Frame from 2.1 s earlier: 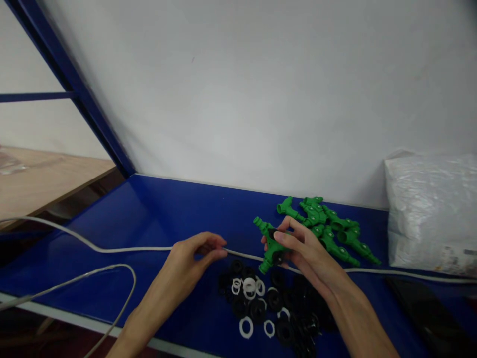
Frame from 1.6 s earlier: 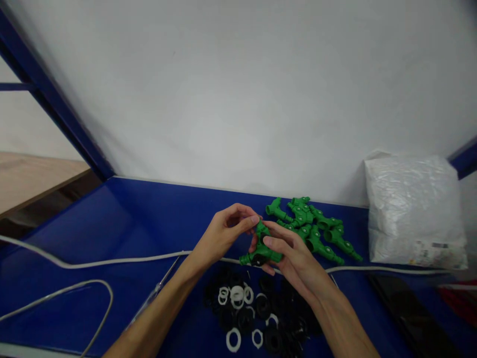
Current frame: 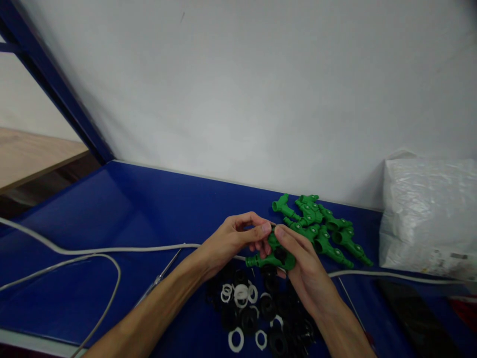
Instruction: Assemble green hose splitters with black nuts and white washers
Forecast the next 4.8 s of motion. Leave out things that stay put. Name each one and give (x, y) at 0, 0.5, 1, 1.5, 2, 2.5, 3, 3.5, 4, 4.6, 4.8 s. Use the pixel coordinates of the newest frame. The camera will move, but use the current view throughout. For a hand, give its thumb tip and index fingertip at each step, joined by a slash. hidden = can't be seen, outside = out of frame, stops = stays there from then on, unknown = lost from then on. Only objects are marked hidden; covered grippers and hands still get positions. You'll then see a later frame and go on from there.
green hose splitter: (274, 256) (274, 259) (275, 257) (274, 264) (279, 257) (284, 241) (272, 222) (264, 235) (268, 238) stops
small black O-ring: (273, 227) (270, 227) (266, 225) (269, 239) hidden hidden hidden hidden hidden hidden hidden
small black O-ring: hidden hidden hidden hidden (213, 284) (247, 231) (260, 198) (274, 217) stops
left hand: (275, 228)/(269, 237) (273, 230)/(266, 236) (262, 230)/(263, 233) (269, 229)/(270, 218) (209, 286)/(210, 286) (248, 235)/(243, 230) (267, 199)/(260, 200) (276, 215)/(271, 216) (274, 221)/(276, 216) (274, 222)/(276, 220) (275, 221)/(275, 223)
right hand: (273, 229)/(268, 246) (274, 229)/(264, 247) (282, 232)/(263, 242) (279, 234)/(265, 244) (285, 231)/(274, 235) (299, 216)/(284, 220) (291, 216)/(285, 217) (270, 223)/(264, 220) (271, 222)/(260, 221) (274, 223)/(259, 225) (275, 224)/(260, 228)

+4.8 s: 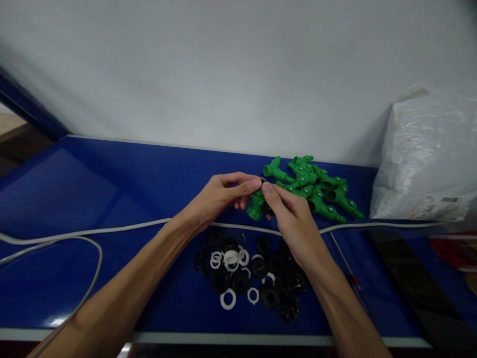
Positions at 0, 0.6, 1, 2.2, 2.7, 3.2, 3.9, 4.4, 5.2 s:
green hose splitter: (257, 205) (259, 204) (258, 206) (258, 207) (257, 207) (260, 205) (267, 199) (269, 198) (264, 192)
white washer: hidden hidden hidden hidden hidden hidden (227, 250) (241, 207) (259, 178)
small black O-ring: (262, 181) (262, 182) (260, 184) (258, 189) (258, 192) hidden hidden hidden hidden
left hand: (263, 182)/(264, 186) (262, 185)/(258, 193) (261, 186)/(253, 194) (262, 190)/(258, 193) (260, 188)/(264, 185) (260, 185)/(265, 178) (227, 253)/(240, 246) (245, 205)/(243, 196) (259, 174)/(259, 175)
right hand: (263, 185)/(247, 193) (264, 184)/(245, 189) (263, 186)/(245, 188) (261, 190)/(249, 203) (261, 190)/(257, 211) (265, 182)/(252, 195) (267, 187)/(265, 182) (274, 187)/(274, 186) (272, 177)/(262, 181)

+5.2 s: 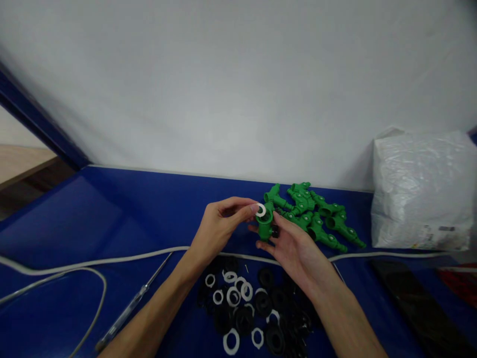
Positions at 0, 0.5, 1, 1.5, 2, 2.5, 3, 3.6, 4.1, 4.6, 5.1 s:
green hose splitter: (265, 223) (267, 217) (267, 218) (264, 214) (265, 215) (264, 217) (264, 218) (263, 215) stops
white washer: (260, 210) (261, 216) (266, 220) (264, 219) (265, 221) (265, 222) (265, 223) (266, 222) (260, 218) (261, 217) (256, 217)
left hand: (260, 207)/(260, 207) (262, 212)/(258, 212) (261, 213)/(262, 210) (260, 221)/(262, 197) (263, 218)/(265, 198) (262, 224)/(267, 202) (262, 227)/(267, 205) (265, 224)/(265, 202) (268, 218)/(264, 197) (264, 217)/(264, 191) (262, 212)/(269, 194)
right hand: (272, 210)/(263, 212) (270, 214)/(263, 213) (266, 216)/(260, 215) (263, 219)/(265, 197) (262, 220)/(268, 197) (261, 223)/(263, 197) (262, 223)/(267, 200) (261, 221)/(266, 198) (265, 222)/(262, 197) (265, 220)/(265, 198) (263, 221)/(269, 200)

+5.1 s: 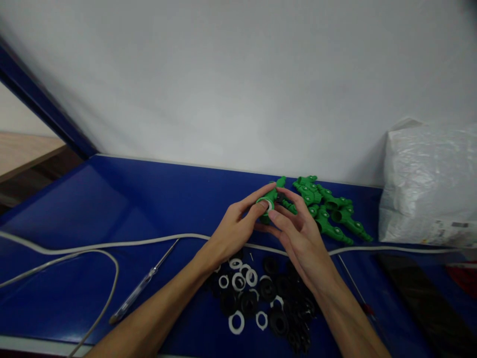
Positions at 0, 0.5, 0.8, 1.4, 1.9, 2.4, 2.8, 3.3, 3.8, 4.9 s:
green hose splitter: (269, 203) (271, 206) (275, 208) (274, 208) (271, 209) (270, 207) (270, 208) (272, 208) (271, 206) (243, 195)
white washer: (263, 206) (270, 207) (274, 213) (276, 212) (270, 212) (265, 209) (268, 211) (269, 212) (271, 212) (242, 187)
left hand: (269, 201)/(276, 184) (267, 199)/(280, 188) (272, 204)/(281, 188) (275, 204)/(283, 190) (271, 203)/(280, 190) (271, 212)/(278, 187) (275, 213)/(279, 188) (278, 214)/(279, 188) (275, 208)/(278, 187) (232, 180)/(257, 179)
right hand: (271, 209)/(276, 190) (269, 209)/(277, 192) (271, 207)/(278, 196) (266, 212)/(274, 196) (270, 211)/(272, 191) (271, 209)/(272, 188) (273, 210)/(271, 189) (274, 210)/(273, 189) (273, 210)/(274, 189) (239, 260)/(228, 249)

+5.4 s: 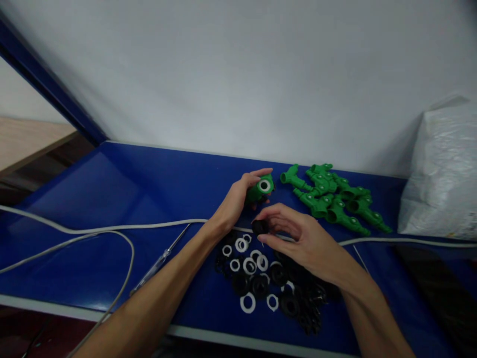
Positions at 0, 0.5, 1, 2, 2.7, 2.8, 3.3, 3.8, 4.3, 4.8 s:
black threaded nut: (260, 227) (281, 201) (283, 196) (276, 195) (273, 197) (272, 197) (271, 199) (275, 196) (268, 193) (271, 198)
left hand: (258, 175)/(273, 171) (261, 180)/(275, 170) (270, 184)/(276, 170) (281, 180)/(271, 183) (277, 179)/(270, 181) (279, 179)/(270, 181) (276, 180)/(270, 181) (277, 182)/(270, 183) (267, 169)/(262, 180) (267, 173)/(264, 184)
right hand: (257, 235)/(255, 222) (277, 211)/(282, 195) (279, 204)/(280, 190) (276, 202)/(273, 192) (270, 205)/(270, 186) (272, 204)/(270, 190) (277, 202)/(271, 186) (274, 203)/(274, 201) (267, 202)/(265, 197) (266, 207)/(268, 194)

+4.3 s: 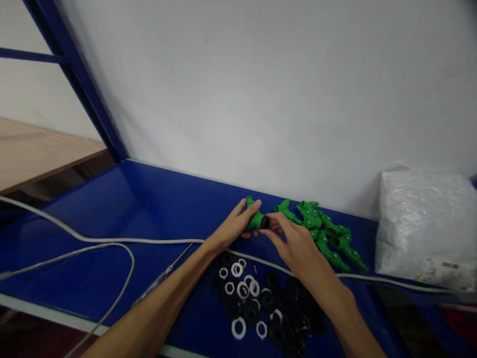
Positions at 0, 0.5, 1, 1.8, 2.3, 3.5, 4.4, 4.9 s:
left hand: (266, 202)/(261, 211) (266, 205)/(262, 214) (272, 214)/(265, 215) (270, 210)/(265, 217) (264, 204)/(264, 215) stops
right hand: (264, 230)/(263, 225) (263, 234)/(266, 223) (263, 235)/(271, 238) (263, 229)/(269, 238) (262, 232)/(269, 227) stops

